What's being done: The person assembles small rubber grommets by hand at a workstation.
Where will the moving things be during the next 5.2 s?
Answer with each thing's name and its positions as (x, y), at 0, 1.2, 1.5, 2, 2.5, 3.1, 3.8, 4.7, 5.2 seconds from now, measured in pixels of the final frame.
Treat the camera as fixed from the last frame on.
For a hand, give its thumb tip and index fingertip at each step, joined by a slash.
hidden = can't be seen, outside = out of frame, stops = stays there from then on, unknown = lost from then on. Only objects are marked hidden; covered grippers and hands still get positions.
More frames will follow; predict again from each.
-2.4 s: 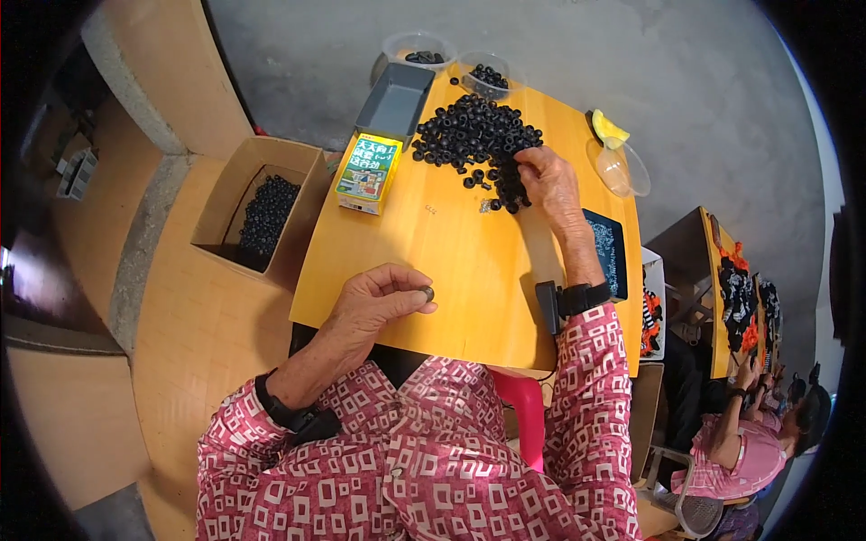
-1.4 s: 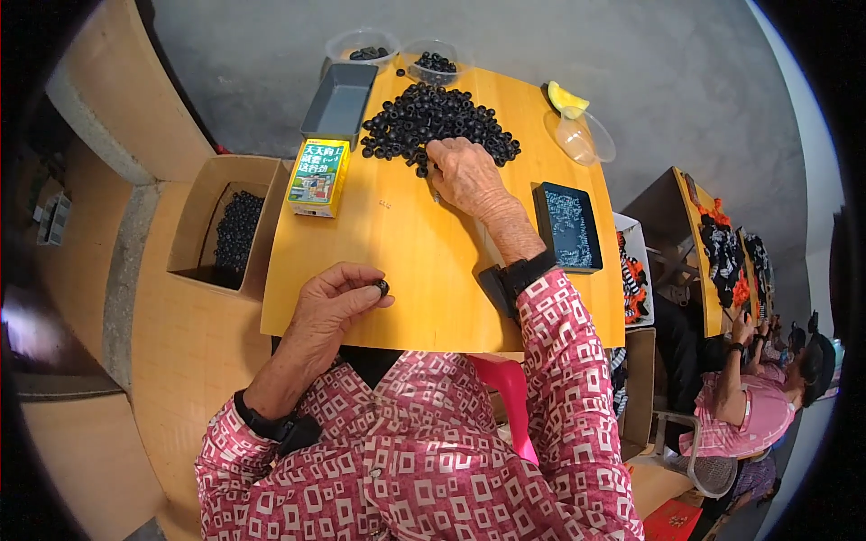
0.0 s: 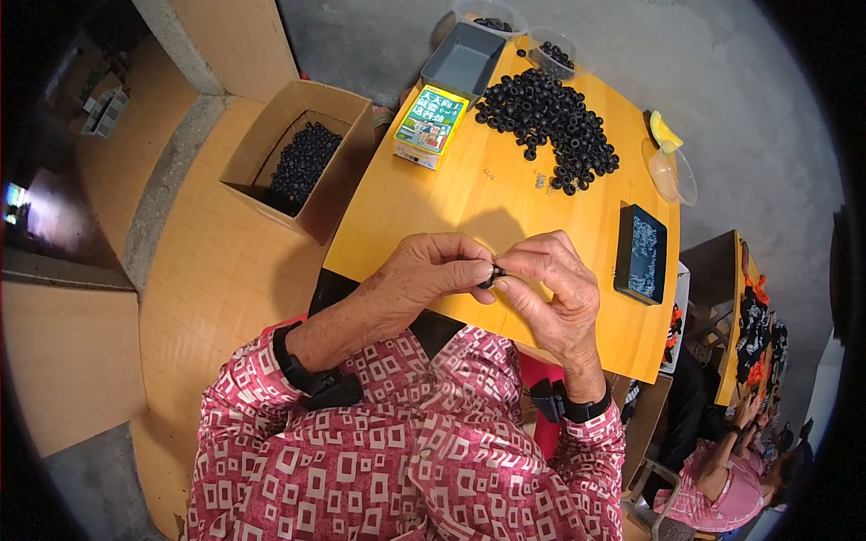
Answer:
small black grommet insert: (498, 272) (513, 290) (504, 288) (502, 274) (501, 271) (500, 268) (503, 275) (510, 270) (506, 280)
left hand: (485, 268)/(493, 270) (494, 295)/(503, 274) (490, 295)/(501, 270) (486, 280)/(493, 258) (485, 275)/(492, 268) (491, 269)/(498, 264) (494, 279)/(499, 279) (493, 271)/(497, 275) (492, 286)/(496, 286)
right hand: (500, 284)/(502, 264) (519, 301)/(524, 281) (513, 296)/(515, 276) (496, 289)/(505, 261) (485, 291)/(495, 262) (492, 283)/(505, 253) (496, 285)/(508, 261) (498, 281)/(517, 260) (498, 285)/(513, 273)

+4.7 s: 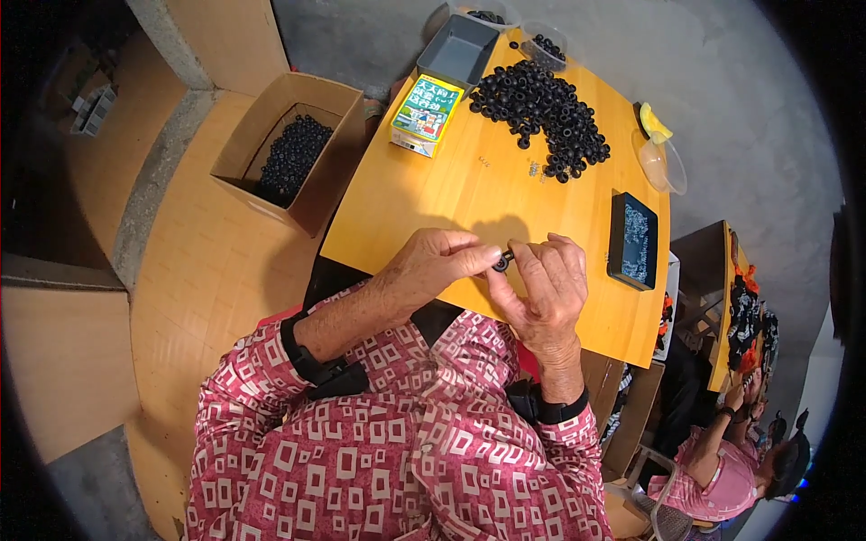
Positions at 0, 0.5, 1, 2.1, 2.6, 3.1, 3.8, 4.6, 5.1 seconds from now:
left hand: (491, 256)/(494, 261) (491, 271)/(494, 272) (488, 275)/(490, 274) (491, 275)/(498, 270) (491, 276)/(496, 271) (490, 267)/(498, 267) stops
right hand: (496, 266)/(515, 245) (496, 270)/(511, 258) (493, 283)/(509, 267) (502, 283)/(508, 262) (509, 282)/(514, 270) (493, 288)/(510, 249) (496, 276)/(512, 254) (509, 273)/(512, 262) (489, 279)/(508, 247)

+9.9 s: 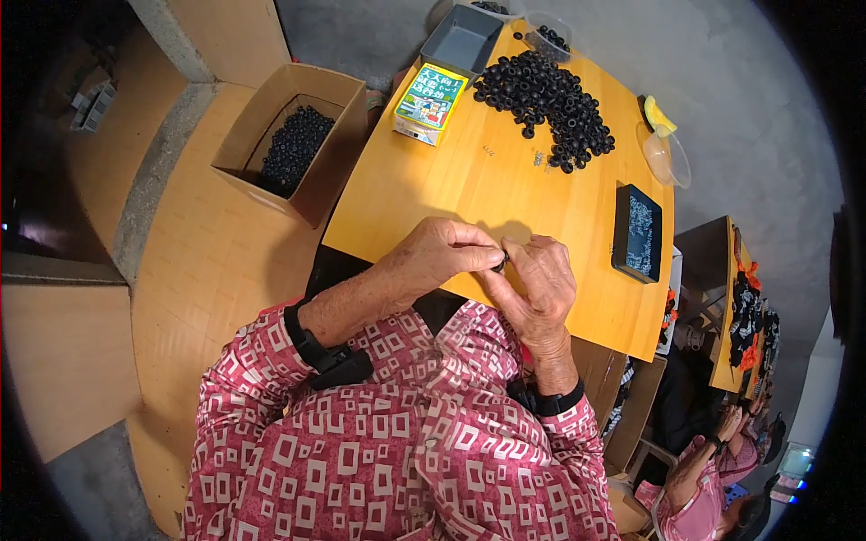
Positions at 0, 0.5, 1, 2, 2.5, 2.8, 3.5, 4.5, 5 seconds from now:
left hand: (498, 258)/(499, 263) (497, 257)/(502, 256) (497, 258)/(500, 259) (497, 265)/(504, 254) (496, 265)/(503, 257) (498, 267)/(505, 255) (497, 270)/(502, 250) (493, 253)/(496, 238) (488, 257)/(494, 243)
right hand: (487, 266)/(508, 246) (491, 268)/(514, 244) (507, 271)/(514, 242) (515, 268)/(527, 259) (514, 268)/(521, 256) (520, 270)/(524, 254) (518, 269)/(520, 253) (498, 262)/(512, 241) (508, 260)/(513, 238)

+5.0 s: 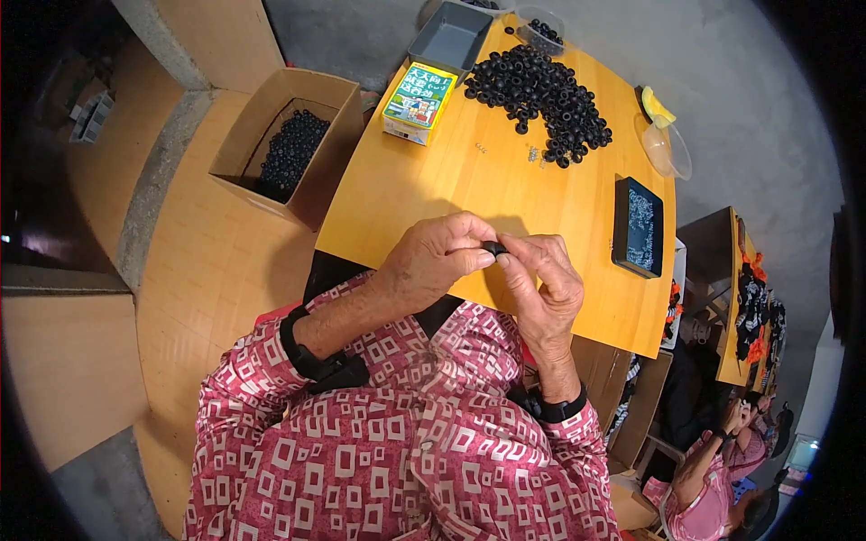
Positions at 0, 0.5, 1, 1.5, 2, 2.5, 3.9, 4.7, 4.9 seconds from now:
black rubber grommet ring: (490, 248) (485, 253) (489, 248) (495, 256) (490, 256) (496, 257) (472, 228) (481, 234) (488, 248)
small black grommet insert: (499, 249) (492, 253) (496, 242) (500, 250) (498, 253) (503, 253) hidden (550, 214) (534, 235)
left hand: (483, 258)/(489, 243) (481, 263)/(490, 246) (482, 256)/(489, 244) (489, 258)/(495, 248) (484, 265)/(489, 255) (486, 264)/(492, 252) (468, 233)/(472, 224) (474, 241)/(479, 230) (481, 251)/(491, 239)
right hand: (503, 260)/(507, 238) (496, 263)/(496, 241) (491, 265)/(503, 228) (492, 267)/(506, 238) (503, 265)/(505, 252) (504, 276)/(508, 256) (543, 189)/(548, 178) (548, 223)/(552, 213) (527, 246)/(534, 229)

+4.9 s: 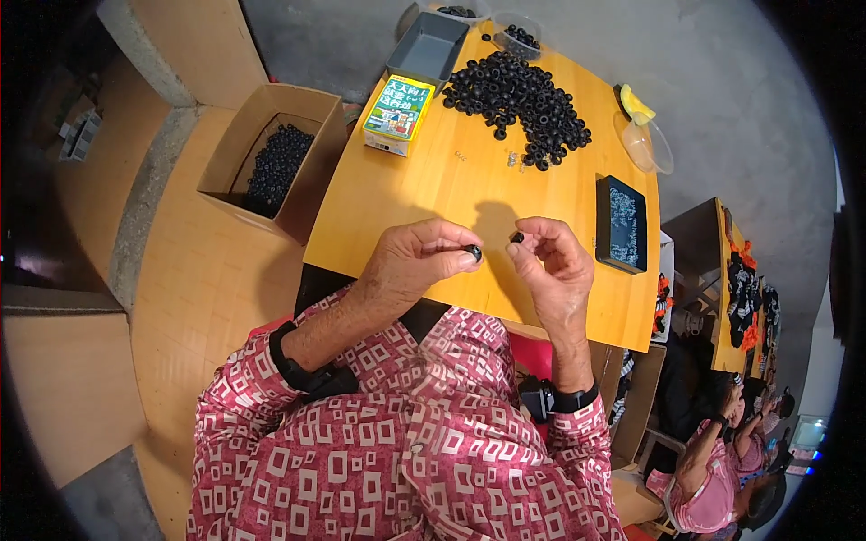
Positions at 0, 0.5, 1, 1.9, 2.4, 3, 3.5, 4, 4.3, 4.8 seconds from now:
black rubber grommet ring: (472, 253) (480, 258) (478, 254) (473, 252) (481, 260) (481, 262) (478, 262) (478, 259) (482, 264) (485, 274)
small black grommet insert: (517, 238) (494, 263) (491, 263) (490, 264) (505, 261) (492, 263) (483, 259) (483, 253) (487, 257) (491, 266)
left hand: (466, 257)/(475, 244) (474, 267)/(483, 254) (472, 263)/(481, 251) (472, 266)/(476, 247) (474, 269)/(485, 255) (474, 273)/(482, 257) (470, 269)/(479, 259) (471, 267)/(476, 259) (475, 270)/(479, 265) (478, 275)/(483, 277)
right hand: (511, 250)/(516, 233) (495, 276)/(503, 262) (493, 275)/(500, 264) (487, 277)/(497, 265) (507, 271)/(512, 258) (498, 274)/(502, 257) (475, 283)/(485, 249) (473, 281)/(486, 243) (476, 277)/(489, 244) (482, 278)/(496, 255)

